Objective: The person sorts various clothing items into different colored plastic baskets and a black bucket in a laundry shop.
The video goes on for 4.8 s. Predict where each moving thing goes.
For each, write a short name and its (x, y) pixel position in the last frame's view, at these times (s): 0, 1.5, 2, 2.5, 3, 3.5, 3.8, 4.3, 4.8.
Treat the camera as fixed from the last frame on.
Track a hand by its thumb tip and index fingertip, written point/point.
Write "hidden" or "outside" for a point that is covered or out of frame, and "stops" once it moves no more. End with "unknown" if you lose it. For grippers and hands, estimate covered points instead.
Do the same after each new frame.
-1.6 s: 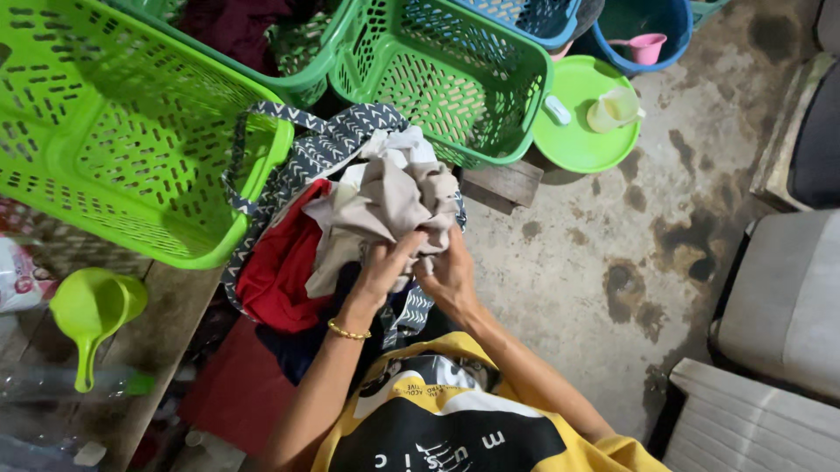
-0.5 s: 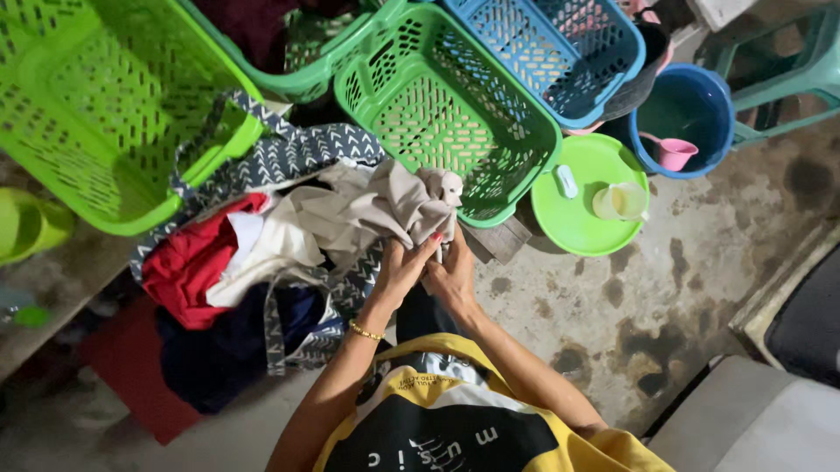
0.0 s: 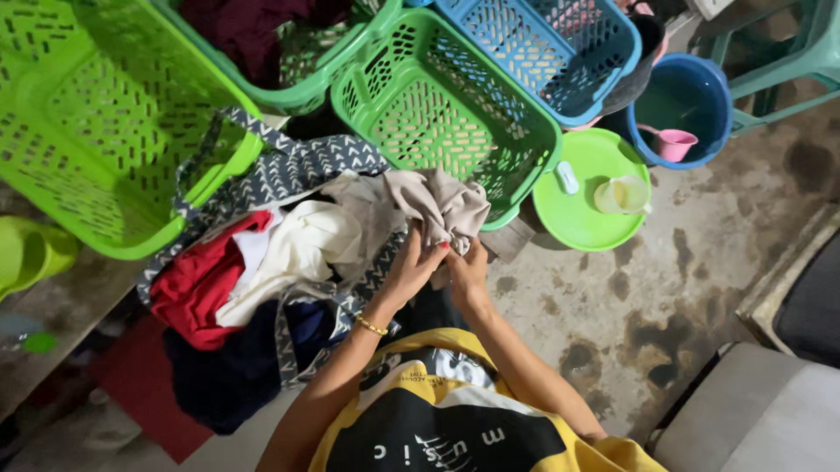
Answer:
beige garment: (427, 207) (550, 113) (599, 138) (654, 118) (604, 123) (598, 134) (618, 135) (662, 156) (649, 153)
black bucket: (637, 63) (637, 63) (637, 63) (637, 63) (637, 63) (621, 53) (669, 39) (783, 140) (705, 115)
left hand: (446, 244)/(426, 208) (582, 124)/(564, 114) (618, 157)/(609, 151) (643, 142)/(632, 145) (601, 156)/(609, 135) (596, 161)/(598, 149) (617, 161)/(624, 146) (673, 164)/(663, 162) (682, 180)/(663, 162)
right hand: (442, 243)/(450, 225) (563, 145)/(593, 120) (609, 166)/(650, 148) (707, 136)/(723, 120) (680, 91)/(664, 101) (621, 85)/(645, 91) (681, 88)/(705, 73) (769, 219)/(775, 213) (722, 223)/(723, 206)

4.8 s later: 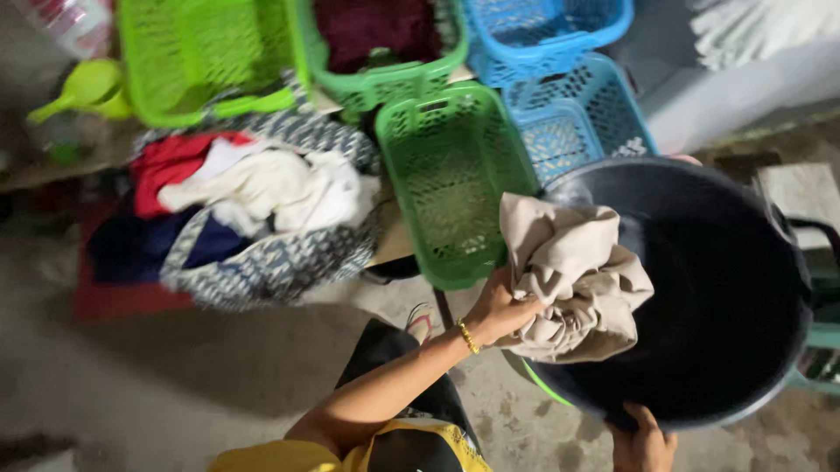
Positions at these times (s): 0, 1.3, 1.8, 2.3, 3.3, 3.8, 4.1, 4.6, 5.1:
beige garment: (571, 278) (402, 451) (419, 403) (457, 335) (464, 312) stops
black bucket: (663, 291) (430, 461) (447, 409) (479, 338) (480, 321) stops
cream garment: (269, 187) (269, 187) (269, 187) (269, 187) (269, 187) (269, 187) (269, 187) (269, 187) (239, 165)
left hand: (553, 292)/(550, 272) (335, 443)/(339, 446) (359, 390)/(362, 391) (406, 335)/(413, 332) (407, 325)/(418, 320) (376, 373)/(391, 359) (307, 313)/(319, 293) (223, 189)/(224, 165) (197, 182)/(194, 120)
right hand: (628, 401)/(639, 386) outside outside/(401, 471) (432, 381)/(438, 381) (441, 347)/(450, 349) (394, 367)/(397, 364) (337, 319)/(341, 309) (226, 179)/(254, 158) (200, 162)/(200, 160)

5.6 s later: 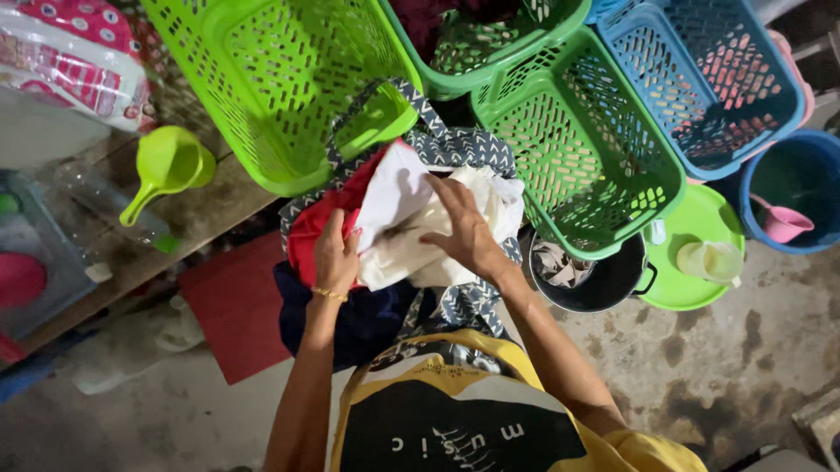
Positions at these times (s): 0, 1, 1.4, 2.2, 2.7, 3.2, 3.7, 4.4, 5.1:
red and white garment: (357, 207) (420, 213) (451, 211) (429, 208) (416, 204) (429, 205) (429, 205) (437, 229) (410, 254)
cream garment: (420, 249) (420, 249) (420, 249) (420, 249) (420, 249) (420, 249) (420, 249) (344, 296) (329, 320)
grey chevron-patterned tote bag: (407, 236) (407, 236) (407, 236) (407, 236) (407, 236) (409, 246) (411, 244) (413, 237) (398, 254)
left hand: (359, 227)/(341, 207) (383, 230)/(387, 178) (374, 217)/(373, 168) (379, 201)/(382, 190) (324, 249)/(317, 238) (340, 229)/(292, 214) (317, 222)/(287, 206) (306, 243)/(305, 221) (265, 278)/(266, 254)
right hand: (423, 243)/(432, 178) (454, 242)/(470, 192) (556, 202)/(560, 181) (502, 222)/(544, 188) (449, 251)/(496, 214) (426, 331)/(423, 278) (427, 330)/(423, 303) (434, 335)/(435, 336) (410, 371)/(413, 378)

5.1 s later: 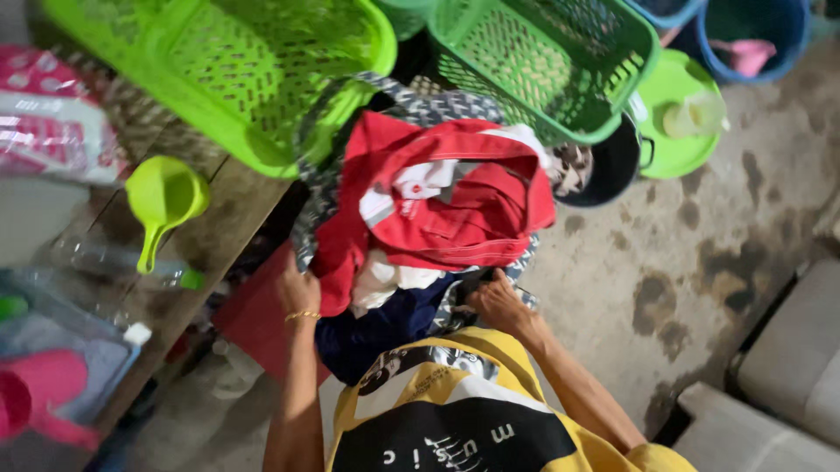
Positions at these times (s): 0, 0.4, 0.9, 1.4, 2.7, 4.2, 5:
beige garment: (571, 168) (571, 168) (571, 168) (571, 168) (571, 168) (632, 163) outside
red and white garment: (433, 197) (426, 170) (429, 177) (420, 161) stops
cream garment: (387, 281) (378, 255) (390, 250) stops
grey chevron-patterned tote bag: (413, 216) (401, 209) (384, 215) (370, 203) stops
left hand: (305, 273)/(296, 251) (301, 246)/(279, 222) (461, 222)/(449, 180) (562, 173)/(558, 133) (635, 108)/(638, 88) (633, 179)/(628, 171) outside
right hand: (479, 304)/(483, 309) (462, 278)/(464, 278) (486, 289)/(483, 274) (575, 184)/(572, 178) (596, 118)/(596, 101) (680, 155)/(677, 161) outside

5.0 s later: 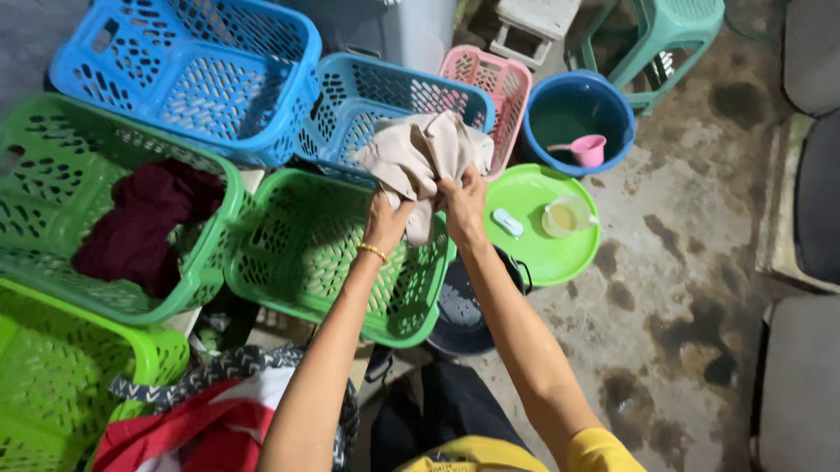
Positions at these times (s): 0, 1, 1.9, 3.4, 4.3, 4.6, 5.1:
beige garment: (423, 157) outside stops
red and white garment: (197, 430) (197, 430) outside outside outside outside outside
left hand: (413, 200)/(393, 181) (226, 457)/(193, 443) outside outside outside outside outside
right hand: (440, 182)/(443, 160) (264, 419)/(258, 406) outside (268, 435)/(269, 417) (255, 438)/(262, 429) outside/(216, 465) outside

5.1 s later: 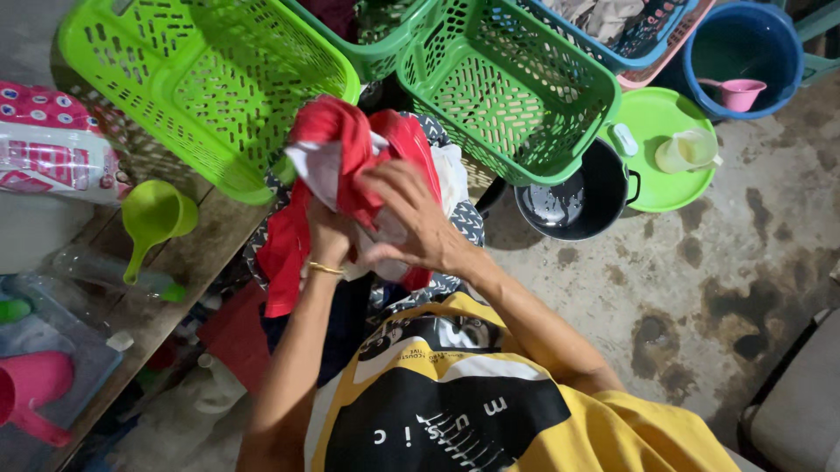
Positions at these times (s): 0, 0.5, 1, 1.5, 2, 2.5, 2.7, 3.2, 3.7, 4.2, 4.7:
red and white garment: (354, 184) (342, 125) (414, 98) (469, 139) (503, 180) (589, 56) outside (601, 9) stops
cream garment: (321, 253) (321, 253) (321, 253) (321, 253) (321, 253) (321, 253) (321, 253) (321, 253) (340, 168) (275, 218) (275, 193)
white garment: (450, 177) (450, 177) (450, 177) (450, 177) (450, 177) (450, 177) (450, 177) (450, 177) (450, 177) (450, 177) (427, 184)
left hand: (366, 192)/(350, 169) (333, 168)/(264, 86) (290, 153)/(285, 133) (428, 185)/(432, 157) (469, 185)/(453, 151) (581, 34)/(551, 16) outside (472, 26)/(477, 25) (359, 235)/(344, 210) (307, 232)/(309, 216) (350, 230)/(293, 196)
right hand: (370, 255)/(374, 178) (407, 139)/(411, 101) (471, 116)/(468, 87) (435, 209)/(452, 174) (514, 209)/(524, 193) (613, 70)/(634, 59) outside (554, 108)/(554, 94) (425, 204)/(433, 176) (366, 246)/(351, 194) (423, 206)/(439, 182)

